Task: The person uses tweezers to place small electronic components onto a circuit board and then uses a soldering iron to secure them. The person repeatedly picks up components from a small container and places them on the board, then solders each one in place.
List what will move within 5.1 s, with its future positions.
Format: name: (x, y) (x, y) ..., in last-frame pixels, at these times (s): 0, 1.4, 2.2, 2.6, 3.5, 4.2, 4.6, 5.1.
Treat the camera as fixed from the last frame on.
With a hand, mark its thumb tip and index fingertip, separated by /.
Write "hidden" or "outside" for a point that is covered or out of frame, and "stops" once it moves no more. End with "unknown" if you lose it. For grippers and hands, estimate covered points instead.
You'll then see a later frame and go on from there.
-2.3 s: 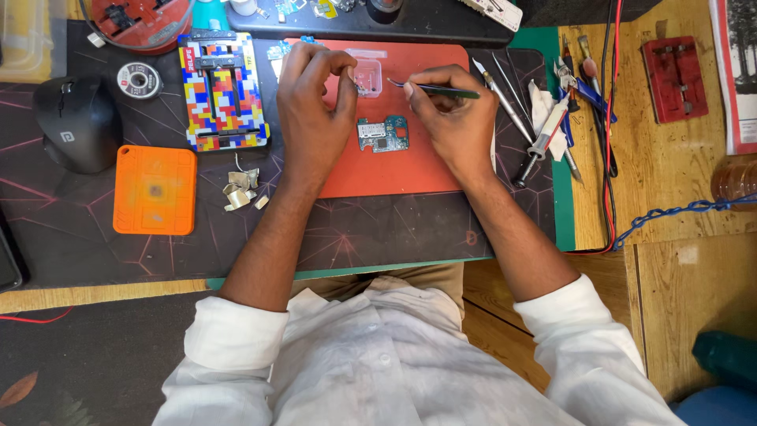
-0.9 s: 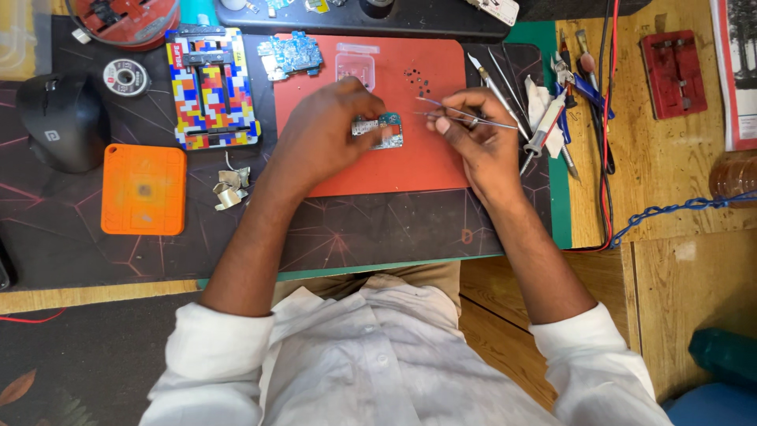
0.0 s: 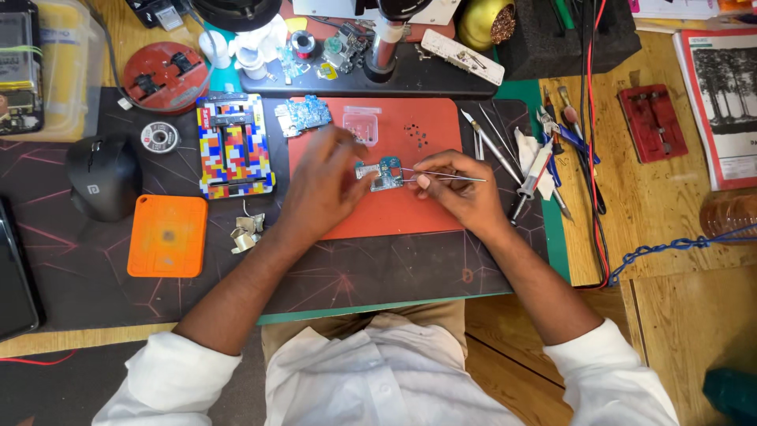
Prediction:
green-handled curved tweezers: (442, 176) (470, 171) (472, 158) (466, 158) (469, 161) stops
small clear plastic component box: (361, 125) (173, 164) (183, 176) stops
left hand: (375, 178)/(365, 151) (183, 184)/(163, 168) (372, 209)/(371, 171) (377, 201)/(382, 169) stops
right hand: (422, 180)/(419, 168) (452, 162)/(449, 157) (448, 164)/(452, 151) (445, 163)/(449, 153) (447, 165)/(450, 155) stops

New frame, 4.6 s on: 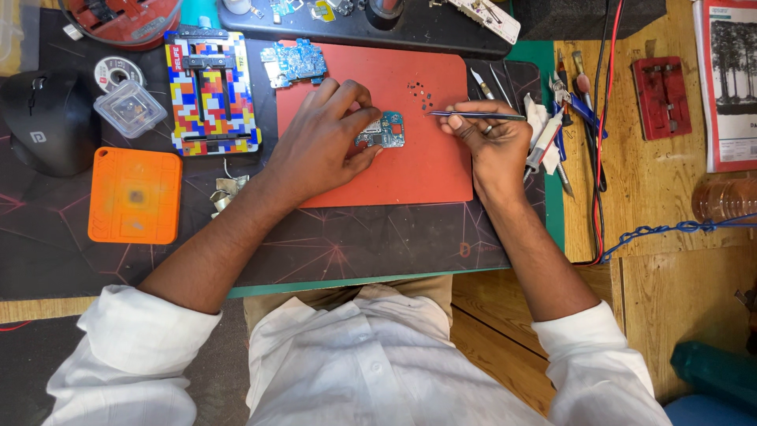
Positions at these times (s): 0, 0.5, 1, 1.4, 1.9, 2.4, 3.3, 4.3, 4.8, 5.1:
green-handled curved tweezers: (478, 115) (477, 116) (467, 126) (452, 127) (447, 131) (449, 127) (454, 121) (443, 114) (443, 115) (450, 110)
left hand: (376, 153)/(376, 119) (375, 154)/(375, 120) (374, 153)/(380, 115) (373, 151)/(381, 117) (375, 144)/(370, 135) (373, 149)/(374, 136) (379, 166)/(377, 104) (372, 179)/(385, 115) (372, 179)/(386, 114) (371, 169)/(381, 103)
right hand: (451, 118)/(456, 108) (451, 119)/(456, 110) (439, 131)/(445, 119) (426, 133)/(429, 122) (423, 139)/(426, 127) (426, 133)/(430, 121) (431, 127)/(433, 116) (418, 123)/(420, 112) (418, 124)/(421, 113) (423, 117)/(427, 105)

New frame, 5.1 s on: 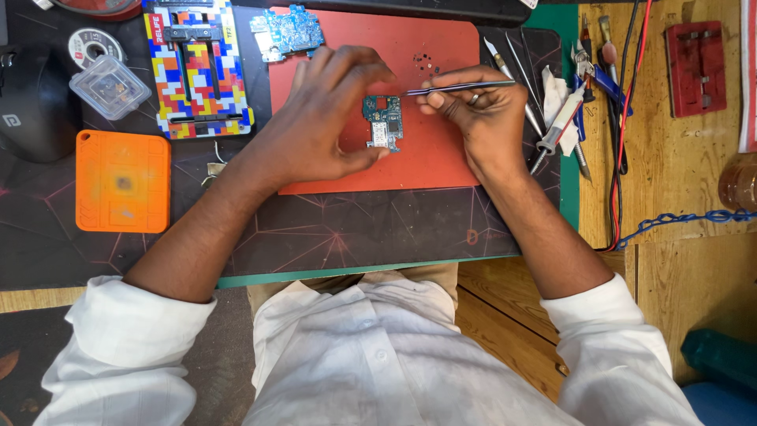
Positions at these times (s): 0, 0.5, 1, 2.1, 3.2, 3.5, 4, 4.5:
green-handled curved tweezers: (461, 88) (441, 92) (469, 78) (469, 91) hidden hidden (456, 51) (514, 32)
left hand: (373, 153)/(385, 80) (382, 113)/(373, 99) (358, 97)/(347, 90) (320, 86)/(334, 76) (338, 83)/(334, 77) (339, 85)/(339, 75) (368, 89)/(355, 46) (360, 81)/(361, 66)
right hand: (432, 95)/(436, 81) (418, 101)/(419, 86) (443, 85)/(450, 69) (439, 98)/(444, 87) unknown

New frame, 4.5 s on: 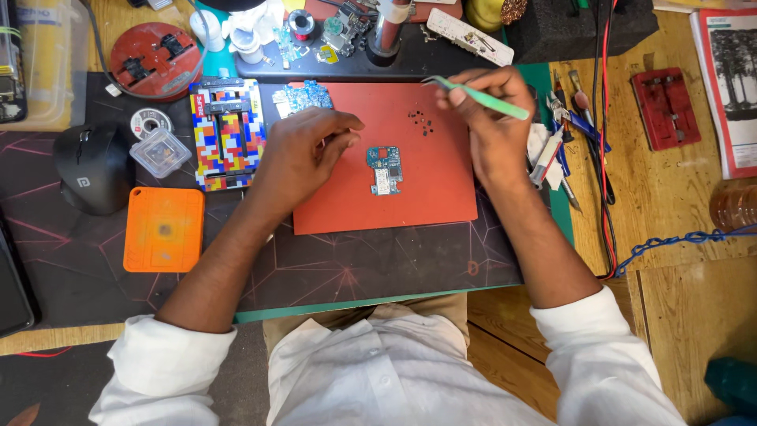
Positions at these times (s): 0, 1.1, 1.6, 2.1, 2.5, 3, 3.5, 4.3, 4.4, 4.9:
green-handled curved tweezers: (478, 96) (464, 138) (464, 141) (464, 133) (464, 134) stops
left hand: (355, 143)/(355, 131) (348, 147)/(345, 142) (352, 153)/(349, 146) (358, 159)/(352, 152) (357, 159)/(352, 151) (358, 159)/(353, 153) (360, 160)/(354, 153) (362, 164)/(359, 156) stops
right hand: (454, 94)/(469, 90) (442, 145)/(452, 132) (441, 144)/(450, 132) (447, 132)/(454, 127) (449, 130)/(456, 128) stops

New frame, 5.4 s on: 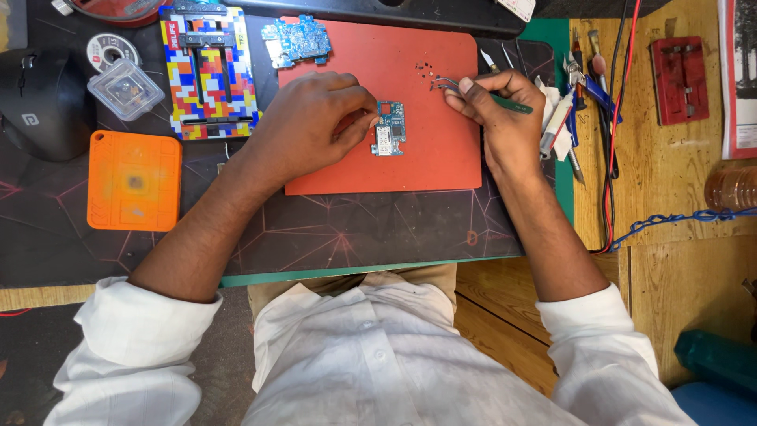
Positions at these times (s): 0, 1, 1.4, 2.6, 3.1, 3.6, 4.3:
green-handled curved tweezers: (483, 95) (477, 96) (479, 99) (467, 106) (473, 101) (474, 91) (473, 91)
left hand: (372, 124)/(368, 111) (373, 123)/(367, 111) (373, 122)/(367, 111) (373, 122)/(367, 111) (375, 127)/(375, 107) (391, 155)/(405, 85) (388, 153)/(402, 80)
right hand: (469, 83)/(473, 88) (463, 88)/(469, 91) (462, 88)/(469, 92) (446, 104)/(457, 96) (449, 99)/(458, 92) (450, 92)/(463, 81) (450, 95)/(461, 84)

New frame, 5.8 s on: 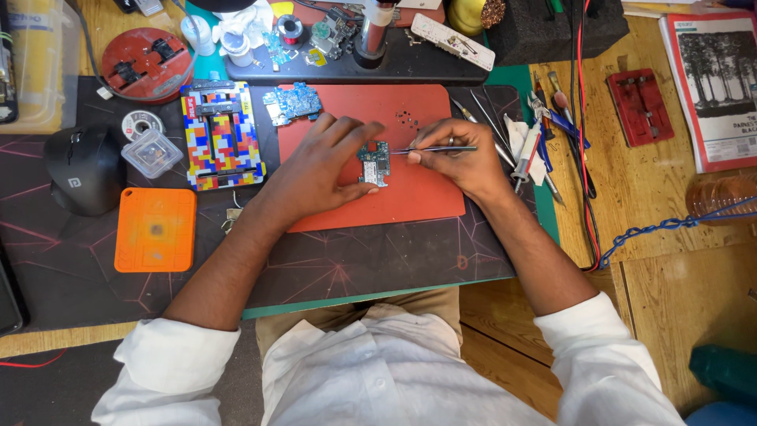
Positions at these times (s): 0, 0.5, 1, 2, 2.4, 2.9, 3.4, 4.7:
green-handled curved tweezers: (435, 149) (380, 133) (381, 134) (461, 133) stops
tiny dark electronic component: (392, 153) (331, 139) (335, 138) (330, 144) stops
left hand: (373, 192)/(381, 134) (309, 133)/(322, 126) (317, 141)/(332, 139) (319, 136)/(332, 130) (318, 140)/(332, 135) (319, 143)/(331, 138) stops
right hand: (414, 158)/(420, 149) (360, 142)/(366, 132) (364, 142)/(370, 132) (439, 136)/(451, 127) (438, 138)/(448, 130) (440, 136)/(450, 130) (443, 127)/(451, 126) (447, 125)/(453, 128)

